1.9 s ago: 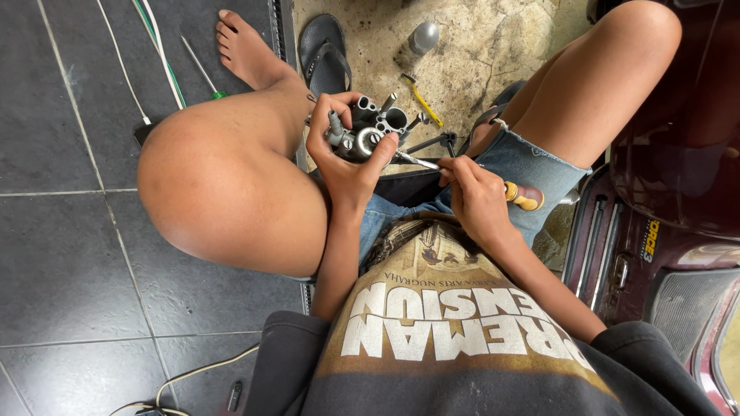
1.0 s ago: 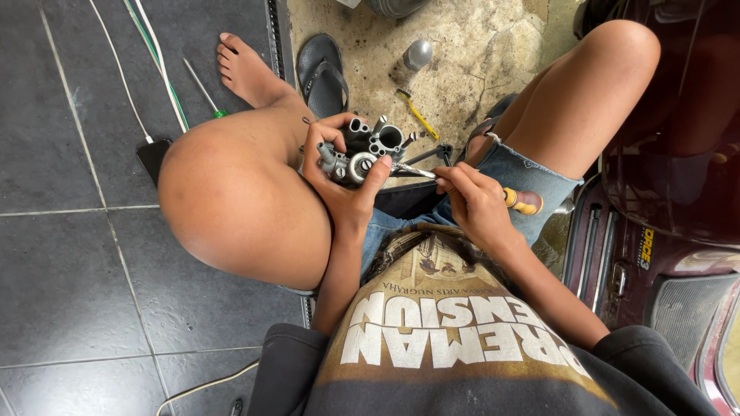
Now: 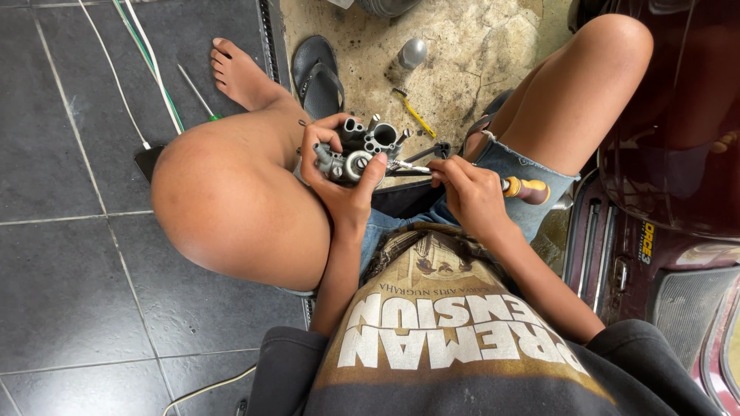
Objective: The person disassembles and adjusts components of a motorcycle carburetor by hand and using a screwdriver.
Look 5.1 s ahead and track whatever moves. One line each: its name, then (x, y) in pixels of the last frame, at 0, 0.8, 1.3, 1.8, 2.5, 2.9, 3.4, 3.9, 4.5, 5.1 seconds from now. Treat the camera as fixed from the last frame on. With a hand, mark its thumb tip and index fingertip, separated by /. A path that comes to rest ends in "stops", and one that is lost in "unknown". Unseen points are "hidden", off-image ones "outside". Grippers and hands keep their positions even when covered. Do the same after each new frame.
screwdriver with yellow and brown handle: (526, 190) (531, 188) (518, 205) (518, 205) (518, 206) (520, 204) (505, 221) (510, 224) (512, 219) (519, 208)
right hand: (433, 169)/(426, 164) (431, 168)/(426, 166) (419, 174)/(428, 170) (424, 169)/(418, 168) (422, 169)/(418, 169) (418, 170)/(416, 169) (414, 172)/(412, 179) (420, 183)/(424, 171) (420, 178)/(418, 173) (418, 165)/(417, 173)

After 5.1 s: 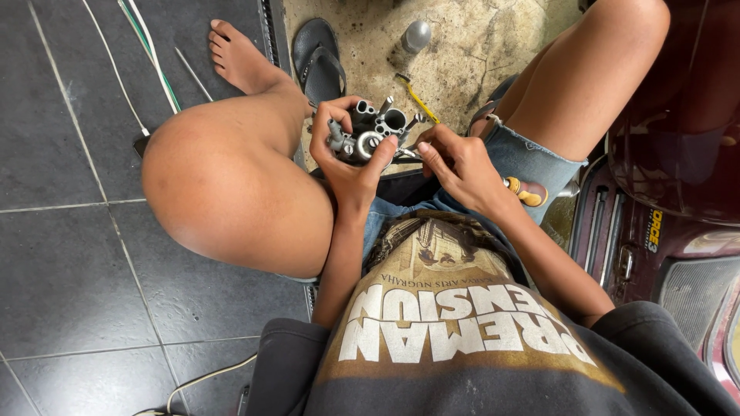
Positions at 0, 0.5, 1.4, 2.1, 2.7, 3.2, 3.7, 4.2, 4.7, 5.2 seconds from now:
grey metal carburetor: (370, 132) (364, 130) (366, 130) (361, 131) (360, 131) (358, 131) (358, 132) (350, 135) (348, 141) (347, 143)
screwdriver with yellow and brown handle: (526, 191) (527, 192) (524, 191) (514, 196) (515, 197) (532, 192) (528, 202) (568, 203) (436, 167) (436, 173)
metal screwdriver shaft: (413, 154) (423, 158) (452, 165) (445, 167) (443, 168) (447, 166) (452, 171) (484, 183) hidden hidden
left hand: (391, 134)/(348, 142) (383, 129)/(341, 138) (383, 130)/(342, 140) (379, 130)/(338, 140) (380, 128)/(340, 138) (373, 127)/(334, 137) (375, 129)/(334, 139) (352, 136)/(323, 137) (355, 132)/(322, 142) (352, 138)/(320, 146)
right hand: (421, 146)/(420, 155) (423, 164)/(424, 151) (510, 193)/(529, 184) (502, 212)/(522, 195) (536, 207)/(534, 185) (541, 205)/(544, 188) (566, 194)/(544, 189) (568, 206)/(551, 208) (413, 170)/(441, 161) (399, 162)/(421, 161)

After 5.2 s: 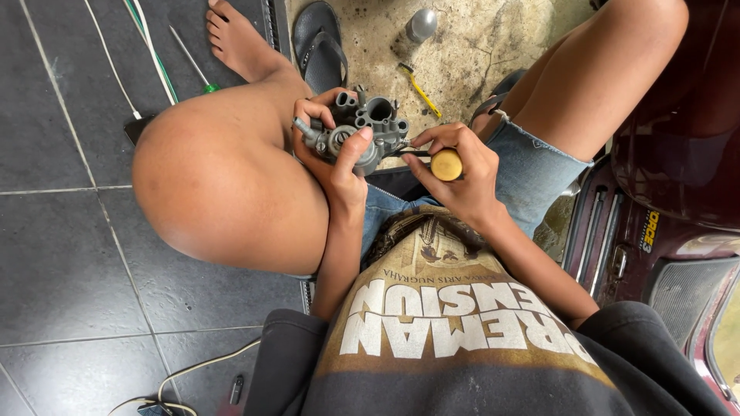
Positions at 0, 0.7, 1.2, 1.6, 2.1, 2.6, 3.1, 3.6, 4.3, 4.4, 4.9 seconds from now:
grey metal carburetor: (358, 131) (342, 129) (314, 153) (330, 158) (357, 163) (377, 149) (381, 138) (401, 215) (394, 208) stops
screwdriver with yellow and brown handle: (446, 165) (452, 149) (412, 140) (392, 136) (420, 99) (413, 117) (415, 109) (408, 116) hidden hidden hidden
metal screwdriver shaft: hidden hidden hidden hidden (391, 121) (387, 133) (385, 121) (385, 122) (375, 129) stops
left hand: (365, 125)/(330, 133) (345, 126)/(313, 131) (258, 168)/(276, 103) (288, 177)/(273, 110) (357, 165)/(331, 152) (397, 146)/(359, 147) (404, 142)/(365, 137) (239, 44)/(230, 53) (238, 63)/(222, 49) (237, 67)/(220, 51) (232, 66)/(217, 53)
right hand: (408, 153)/(432, 153) (414, 151)/(438, 135) (373, 178)/(377, 186) (391, 144)/(379, 122) (397, 106)/(408, 103) (394, 125)/(404, 124) (400, 123)/(409, 115) (407, 126)/(410, 113) (392, 118)/(377, 106) stops

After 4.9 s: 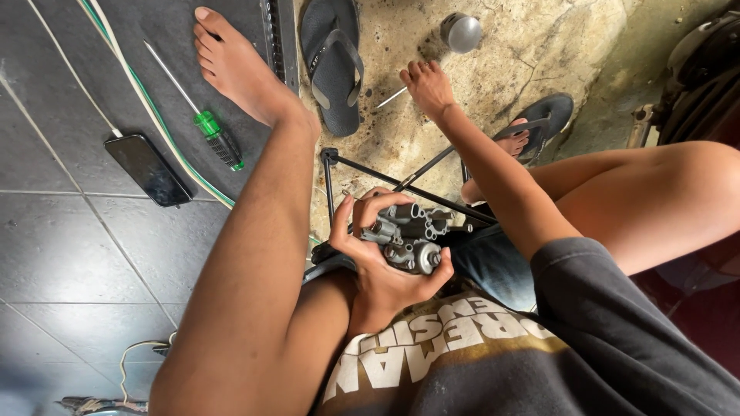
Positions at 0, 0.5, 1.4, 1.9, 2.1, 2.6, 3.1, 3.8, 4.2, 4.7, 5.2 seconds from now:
grey metal carburetor: (408, 238) (438, 210) (489, 249) (485, 228) (484, 241) (479, 235) (471, 227) (409, 167) (417, 153) (433, 161) (425, 158)
metal screwdriver shaft: (391, 98) (419, 41) (515, 131) (592, 141) (606, 155) (593, 139) (563, 126) (500, 142) (512, 180) (474, 207) (456, 205)
left hand: (220, 33)/(197, 15) (464, 229)/(462, 218) (504, 297)/(431, 272) (500, 276)/(491, 199) (503, 287)/(495, 208) (510, 294)/(508, 212) (508, 267)/(480, 214) (408, 191)/(406, 139) (416, 175)/(409, 124) (423, 182)/(434, 133) (410, 180)/(425, 132)
right hand: (416, 87)/(403, 73) (420, 83)/(428, 94) (491, 224)/(468, 153) (496, 246)/(513, 171) (486, 270)/(523, 190) (483, 246)/(517, 177) (477, 229)/(499, 164) (513, 163)/(490, 152) (508, 186)/(506, 169) (506, 216)/(497, 206) (495, 221)/(473, 203)

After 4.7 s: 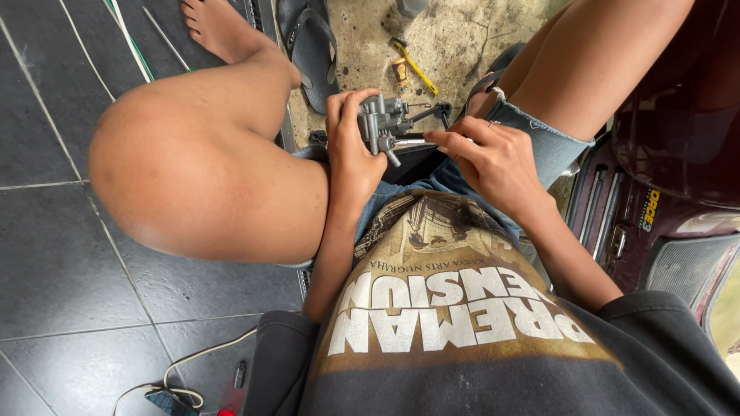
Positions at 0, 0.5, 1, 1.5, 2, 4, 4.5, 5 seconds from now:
grey metal carburetor: (383, 124) (380, 130) (381, 131) (385, 133) (383, 131) (380, 194) (379, 185) (380, 156)
metal screwdriver shaft: (416, 141) (402, 150) (404, 155) (403, 152) (407, 148) (396, 87) stops
left hand: (382, 148)/(375, 94) (375, 156)/(373, 104) (373, 158)/(372, 106) (379, 158)/(380, 106) (381, 156)/(378, 103) (235, 71)/(221, 45) (228, 52)/(223, 37) (223, 25)/(215, 6)
right hand: (442, 141)/(434, 138) (439, 154)/(420, 148) (417, 150)/(420, 172) (426, 151)/(427, 150) (433, 149)/(429, 149) (390, 137)/(391, 115) (418, 117)/(425, 106) (405, 89)/(414, 84)

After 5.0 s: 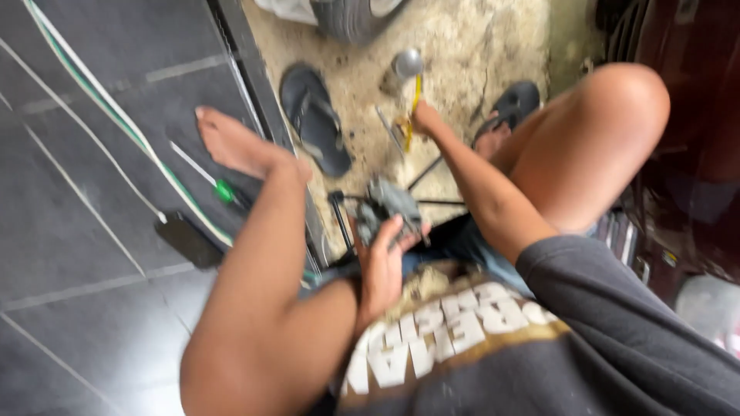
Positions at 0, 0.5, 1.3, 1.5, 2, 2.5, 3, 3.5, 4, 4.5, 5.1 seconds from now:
grey metal carburetor: (390, 213) (404, 229) (480, 395) (480, 349) (474, 353) (475, 319) (466, 321) (441, 327) (453, 357) (435, 325) (452, 335)
yellow-handled wire brush: (414, 110) (417, 211) hidden hidden hidden hidden hidden hidden hidden hidden hidden
left hand: (214, 121)/(203, 105) (397, 242)/(405, 218) (446, 397)/(427, 369) (451, 356)/(433, 320) (457, 367)/(443, 313) (449, 332)/(433, 278) (446, 329)/(432, 278) (415, 335)/(392, 286) (427, 371)/(408, 321) (393, 340)/(389, 289) (419, 349)/(404, 291)
right hand: (409, 116)/(418, 108) (424, 100)/(422, 96) (627, 414)/(640, 392) outside outside (535, 406)/(556, 397) (532, 413)/(557, 402) (526, 395)/(545, 386) (522, 385)/(548, 387) (524, 397)/(550, 401) outside

